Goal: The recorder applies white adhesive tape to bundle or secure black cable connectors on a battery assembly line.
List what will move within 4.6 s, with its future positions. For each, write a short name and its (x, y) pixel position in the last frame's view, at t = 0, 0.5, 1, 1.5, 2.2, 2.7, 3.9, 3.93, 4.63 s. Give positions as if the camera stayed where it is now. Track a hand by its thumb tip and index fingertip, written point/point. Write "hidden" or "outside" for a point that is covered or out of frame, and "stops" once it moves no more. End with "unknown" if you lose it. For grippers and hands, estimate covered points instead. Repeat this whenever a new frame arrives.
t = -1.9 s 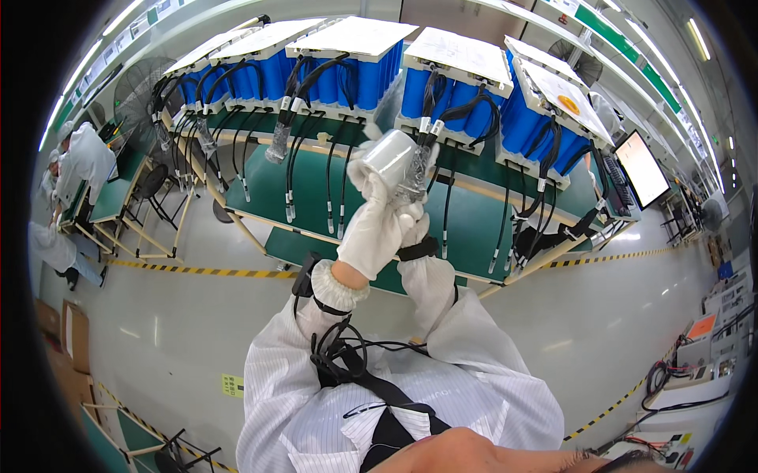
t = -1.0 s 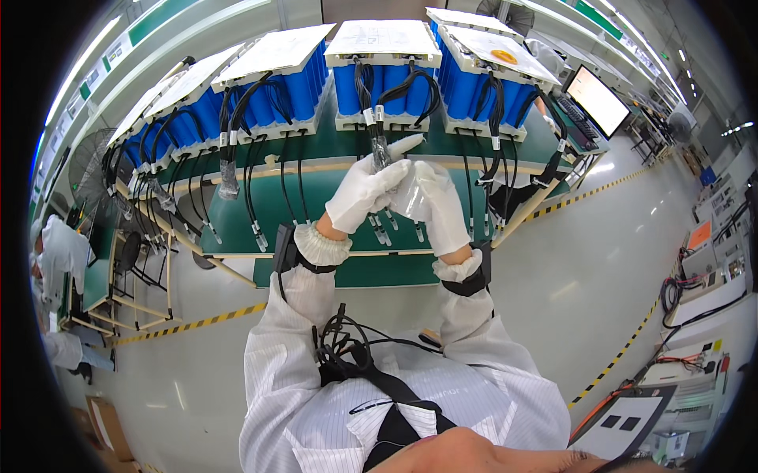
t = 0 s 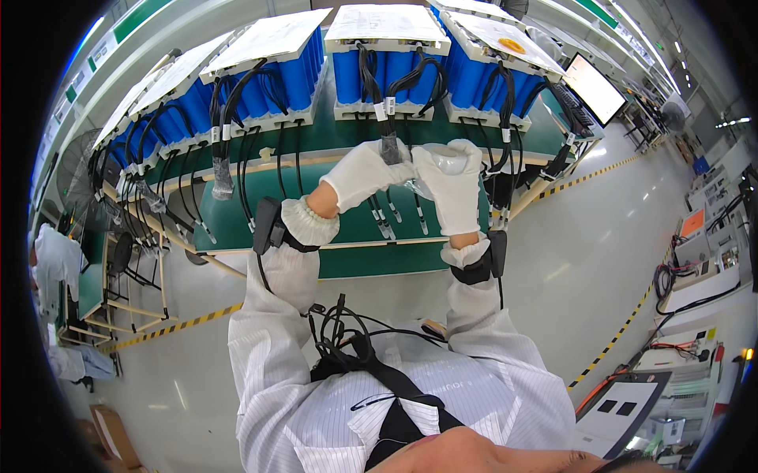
roll of clear white tape: (438, 169) (427, 179) (487, 210) (480, 220) (472, 229) (477, 220) (510, 193) (512, 193) (499, 188)
black cable bundle with connectors: (387, 128) (390, 127) (373, 132) (379, 126) (375, 125) (371, 134) stops
left hand: (414, 170)/(407, 171) (405, 154)/(395, 149) (342, 139)/(380, 120) (397, 185)/(401, 145) (373, 148)/(361, 108) (373, 206)/(338, 177) (502, 189)/(493, 157) (502, 189)/(495, 157) (499, 191)/(494, 173)
right hand: (417, 157)/(449, 147) (403, 178)/(430, 164) (489, 196)/(500, 185) (481, 207)/(496, 196) (492, 222)/(482, 204) (508, 201)/(468, 199) (541, 196)/(531, 198) (540, 196)/(531, 197) (555, 182)/(553, 181)

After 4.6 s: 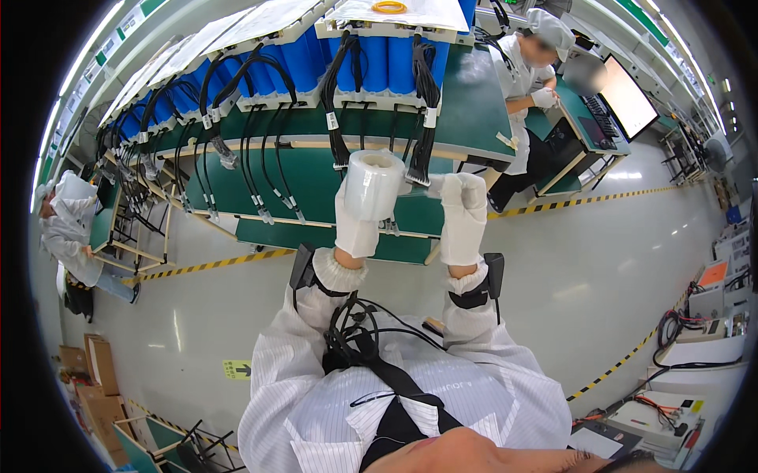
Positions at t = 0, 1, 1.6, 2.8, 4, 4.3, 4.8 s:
roll of clear white tape: (373, 184) (359, 165) (385, 201) (369, 197) (348, 209) (340, 209) (296, 159)
black cable bundle with connectors: (335, 136) (417, 134) (409, 134) (356, 136) (301, 102) (358, 127) (362, 130)
left hand: (367, 188)/(372, 166) (370, 175)/(377, 166) (332, 155)/(327, 160) (324, 215)/(329, 183) (333, 195)/(322, 154) (342, 196)/(305, 147) (291, 162)/(301, 141)
right hand: (447, 183)/(447, 182) (399, 178)/(397, 170) (392, 161)/(392, 161) (345, 147)/(352, 148) (324, 153)/(328, 158) (332, 150)/(329, 153) (338, 155)/(334, 155)

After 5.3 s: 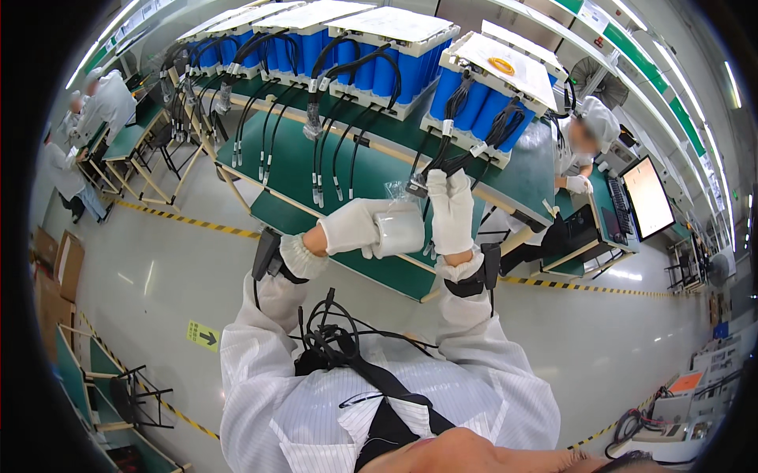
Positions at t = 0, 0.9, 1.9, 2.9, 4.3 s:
roll of clear white tape: (399, 228) (422, 157) (461, 186) (404, 157) (415, 157)
black cable bundle with connectors: (448, 158) (461, 156) (450, 140) (446, 149) (450, 155)
left hand: (391, 229)/(410, 208) (425, 198)/(431, 196) (423, 194)/(431, 159) (396, 183)/(422, 180) (429, 202)/(436, 181)
right hand: (432, 176)/(430, 171) (444, 168)/(439, 140) (423, 192)/(480, 164) (441, 158)/(393, 130) (476, 161)/(404, 133)

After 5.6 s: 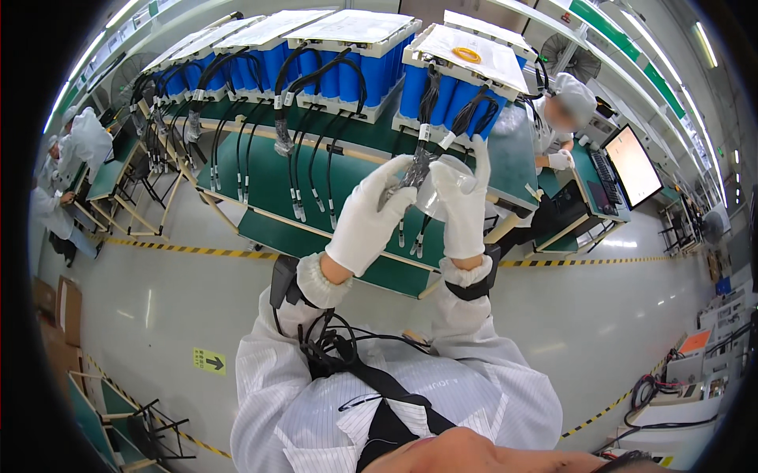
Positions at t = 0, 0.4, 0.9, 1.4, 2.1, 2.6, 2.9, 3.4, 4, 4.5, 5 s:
roll of clear white tape: (444, 189) (417, 195) (382, 177) (334, 170) (376, 250) (547, 236) (581, 231) (576, 178) (549, 137) (549, 131) (530, 119)
black cable bundle with connectors: (425, 154) (426, 146) (428, 156) (457, 143) (443, 167) (433, 158) (433, 158) (433, 158) (433, 158) (433, 158) hidden
left hand: (407, 199)/(402, 162) (408, 208)/(387, 151) (383, 182)/(388, 164) (337, 164)/(343, 152) (373, 224)/(389, 219) (550, 232)/(564, 238) (590, 235)/(591, 227) (582, 177)/(580, 164) (553, 132)/(545, 125) (550, 124)/(538, 113) (531, 112)/(517, 103)
right hand: (434, 174)/(476, 142) (407, 210)/(474, 160) (421, 175)/(401, 179) (480, 168)/(438, 187) (416, 198)/(436, 181) (590, 268)/(573, 251) (594, 249)/(599, 236) (607, 179)/(603, 172) (566, 143)/(567, 143) (553, 130)/(546, 129) (536, 109)/(532, 103)

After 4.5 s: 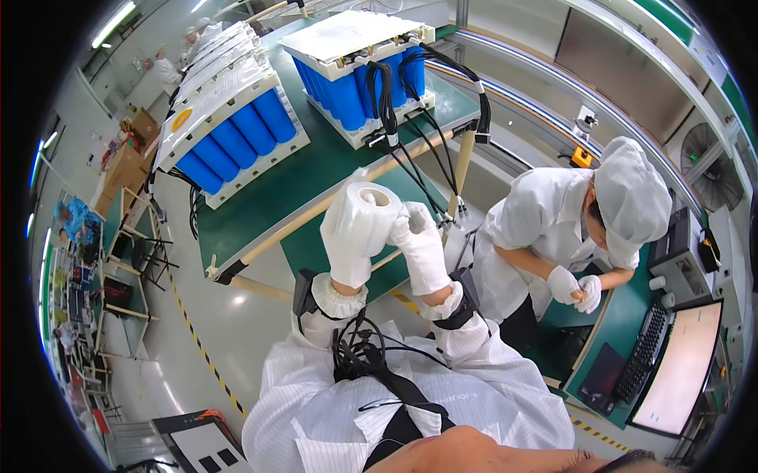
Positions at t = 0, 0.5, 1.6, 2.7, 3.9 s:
roll of clear white tape: (366, 218) (346, 185) (361, 232) (377, 194) (434, 200)
black cable bundle with connectors: (390, 128) (390, 128) (396, 169) (389, 160) (439, 136)
left hand: (379, 208)/(361, 179) (327, 173)/(337, 154) (376, 223)/(371, 212) (386, 201)/(399, 203) (445, 128)/(450, 126)
right hand: (389, 221)/(394, 214) (391, 171)/(396, 159) (437, 201)/(438, 200) (385, 201)/(383, 193) (440, 148)/(433, 152)

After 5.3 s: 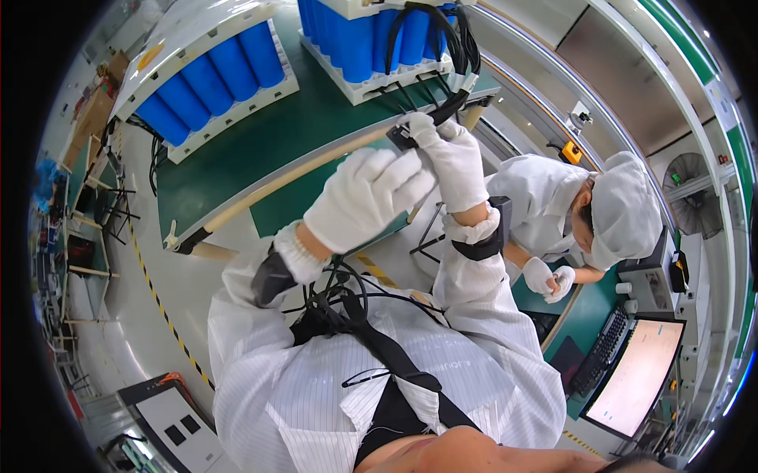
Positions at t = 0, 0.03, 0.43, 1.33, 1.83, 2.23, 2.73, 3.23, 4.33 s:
roll of clear white tape: (403, 189) (398, 187) (369, 154) (416, 188) (448, 116) (428, 104) (429, 103) (474, 140) (473, 137)
black cable bundle with connectors: (448, 106) (444, 109) (437, 100) (461, 103) (481, 73) (473, 97) (463, 103) (462, 92) (450, 106)
left hand: (396, 191)/(426, 176) (395, 184)/(424, 167) (374, 152)/(362, 118) (392, 177)/(405, 153) (444, 117)/(447, 89) (438, 149)/(446, 143) (438, 144)/(426, 107) (430, 161)/(430, 112) (418, 128)/(415, 97)
right hand: (416, 122)/(410, 127) (411, 123)/(406, 127) (400, 118)/(397, 131) (436, 132)/(441, 130) (474, 136)/(452, 128) (458, 123)/(437, 103) (444, 118)/(432, 98) (431, 147)/(509, 111) (465, 135)/(495, 114)

